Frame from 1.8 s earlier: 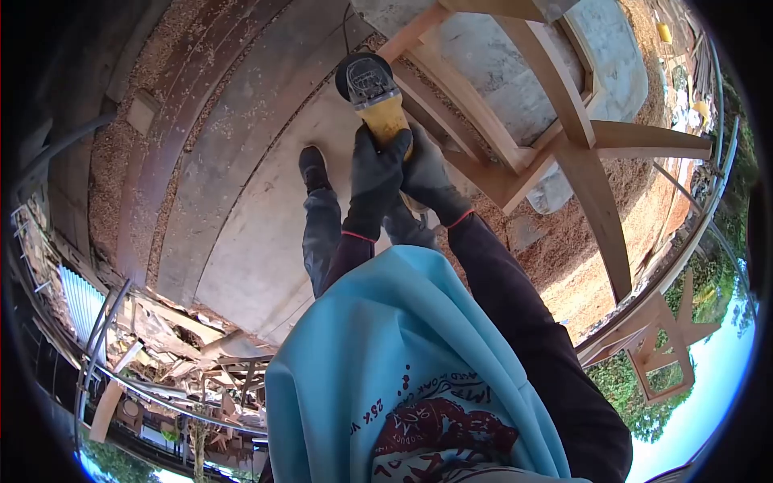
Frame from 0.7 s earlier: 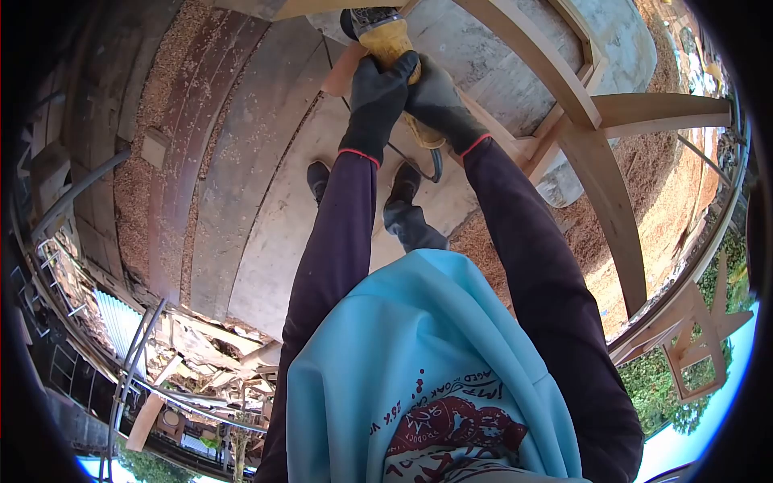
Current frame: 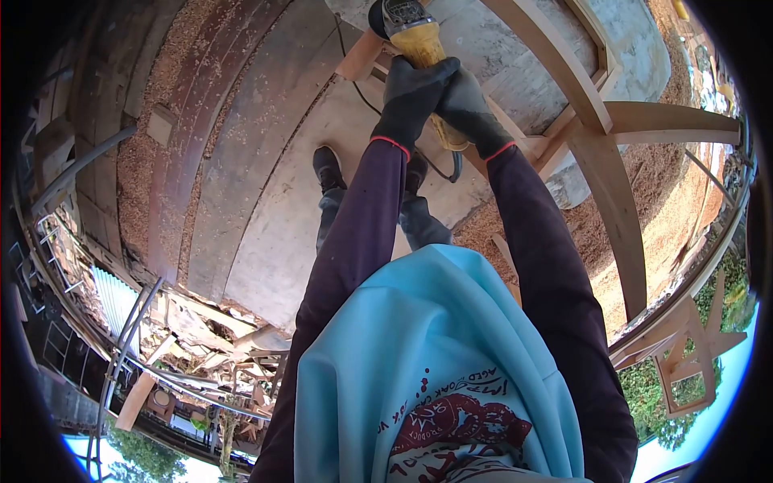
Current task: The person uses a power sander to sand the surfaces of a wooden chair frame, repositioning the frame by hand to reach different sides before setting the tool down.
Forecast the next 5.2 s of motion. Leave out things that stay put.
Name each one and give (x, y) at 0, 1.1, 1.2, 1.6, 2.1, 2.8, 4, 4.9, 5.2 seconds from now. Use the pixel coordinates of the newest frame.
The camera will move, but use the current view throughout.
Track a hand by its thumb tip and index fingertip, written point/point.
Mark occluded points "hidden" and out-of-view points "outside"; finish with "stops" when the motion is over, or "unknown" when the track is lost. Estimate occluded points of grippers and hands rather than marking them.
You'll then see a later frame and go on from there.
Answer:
left hand: (456, 62)/(435, 59) (435, 77)/(417, 76) (446, 66)/(426, 65) (459, 58)/(440, 57) (448, 62)/(428, 61) (430, 87)/(409, 88) (443, 62)/(421, 65) (445, 75)/(419, 75) (463, 57)/(439, 55)
right hand: (415, 93)/(427, 71) (401, 114)/(418, 88) (406, 102)/(423, 77) (420, 91)/(431, 66) (409, 98)/(425, 72) (398, 122)/(413, 99) (404, 102)/(418, 73) (409, 113)/(421, 87) (423, 90)/(437, 64)

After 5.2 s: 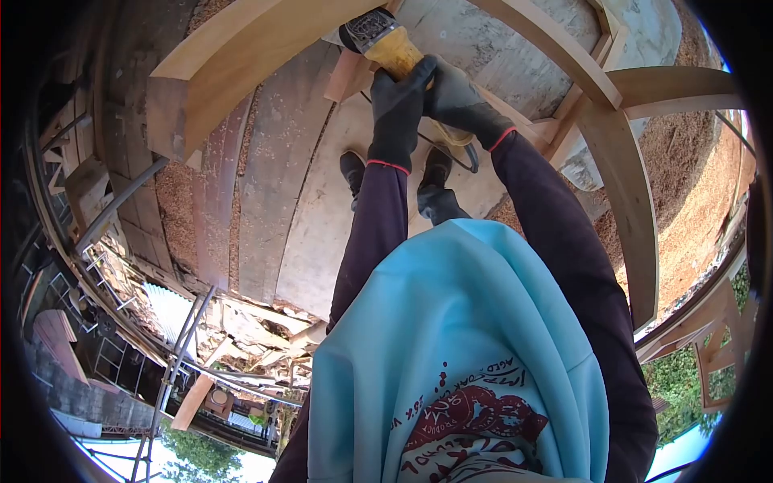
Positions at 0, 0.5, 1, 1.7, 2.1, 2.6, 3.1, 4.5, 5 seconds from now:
left hand: (430, 62)/(413, 62) (424, 61)/(410, 63) (415, 74)/(403, 74) (420, 58)/(410, 59) (409, 76)/(396, 76) (421, 64)/(408, 66) (425, 61)/(410, 63) (397, 132)/(387, 124) (407, 104)/(394, 104)
right hand: (403, 102)/(415, 70) (399, 101)/(410, 74) (397, 107)/(408, 84) (399, 94)/(409, 71) (391, 114)/(401, 90) (397, 104)/(407, 73) (398, 103)/(410, 72) (392, 158)/(396, 129) (397, 139)/(406, 111)

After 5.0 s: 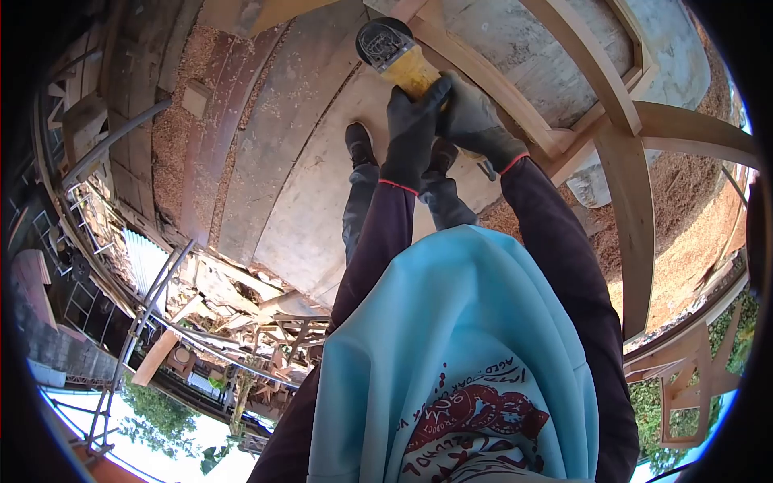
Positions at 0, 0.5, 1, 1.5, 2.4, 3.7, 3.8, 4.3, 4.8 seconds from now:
left hand: (445, 80)/(428, 78) (464, 55)/(446, 55) (446, 77)/(426, 78) (479, 37)/(462, 37) (411, 127)/(398, 114) (533, 240)/(527, 212) (538, 237)/(532, 210) (551, 210)/(546, 184) (556, 195)/(551, 168)
right hand: (425, 112)/(439, 87) (435, 90)/(449, 63) (420, 110)/(436, 84) (441, 74)/(459, 45) (403, 148)/(410, 123) (513, 217)/(518, 221) (517, 212)/(522, 218) (528, 173)/(531, 184) (542, 154)/(541, 171)

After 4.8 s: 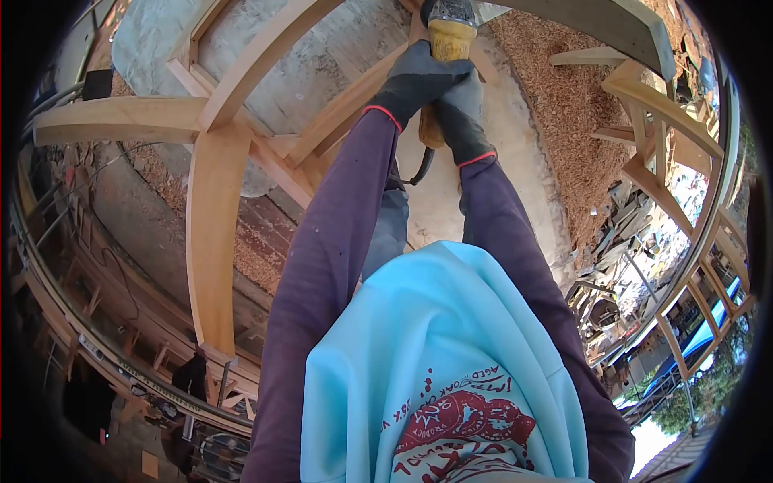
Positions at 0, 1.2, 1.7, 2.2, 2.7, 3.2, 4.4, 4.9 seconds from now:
left hand: (470, 67)/(446, 56) (484, 91)/(451, 74) (502, 129)/(472, 108) (482, 96)/(454, 81) (492, 118)/(465, 98) (472, 90)/(445, 78) (477, 92)/(451, 81) (467, 85)/(442, 76)
right hand: (423, 72)/(450, 67) (430, 90)/(459, 91) (448, 123)/(472, 125) (434, 95)/(461, 96) (439, 115)/(464, 117) (425, 94)/(449, 91) (431, 97)/(454, 95) (416, 91)/(444, 89)

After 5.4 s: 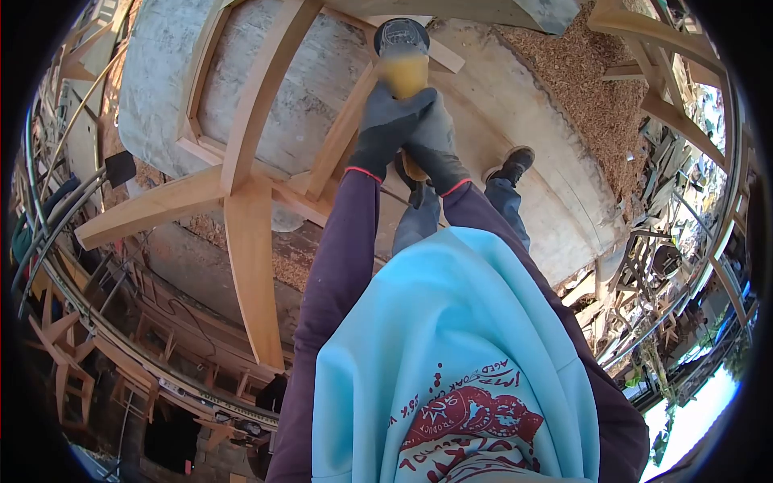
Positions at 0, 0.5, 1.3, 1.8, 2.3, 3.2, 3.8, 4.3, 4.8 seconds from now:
left hand: (434, 93)/(413, 88) (439, 93)/(410, 87) (426, 77)/(397, 71) (414, 78)/(394, 76) (461, 110)/(434, 97) (514, 207)/(482, 192) (522, 224)/(487, 212) (490, 244)/(460, 232) (487, 245)/(460, 232)
right hand: (391, 117)/(421, 103) (396, 111)/(426, 97) (383, 101)/(414, 83) (374, 103)/(404, 87) (418, 121)/(443, 113) (519, 219)/(532, 207) (526, 244)/(535, 222) (516, 256)/(525, 234) (507, 255)/(516, 232)

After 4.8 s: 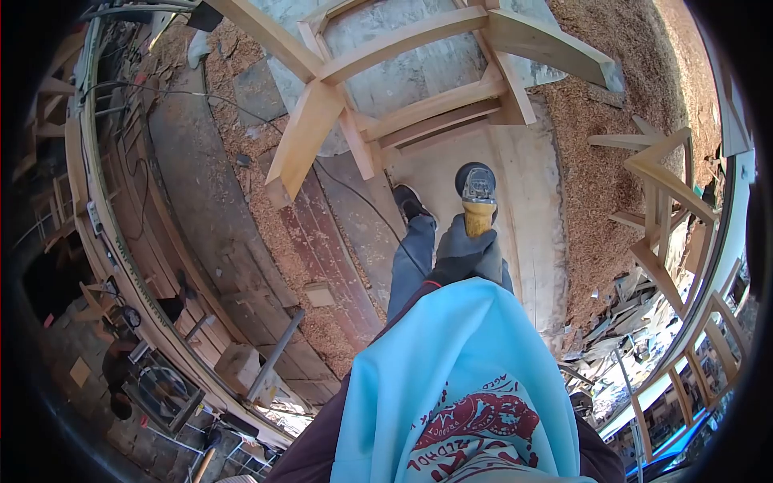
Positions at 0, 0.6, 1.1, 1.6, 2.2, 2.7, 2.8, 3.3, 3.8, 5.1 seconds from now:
left hand: (492, 234)/(472, 220) (495, 232)/(473, 217) (498, 235)/(477, 221) (415, 249)/(407, 230) (250, 205)/(262, 158) (259, 175)/(275, 127) (262, 172)/(279, 123) (240, 210)/(262, 154) (324, 252)/(318, 195) (226, 410)/(180, 352)
right hand: (502, 250)/(513, 243) (498, 250)/(509, 241) (482, 245)/(494, 234) (430, 241)/(443, 224) (429, 224)/(437, 216) (434, 180)/(443, 171) (442, 177)/(450, 169) (450, 173)/(459, 169) (432, 166)/(433, 151) (198, 388)/(173, 326)

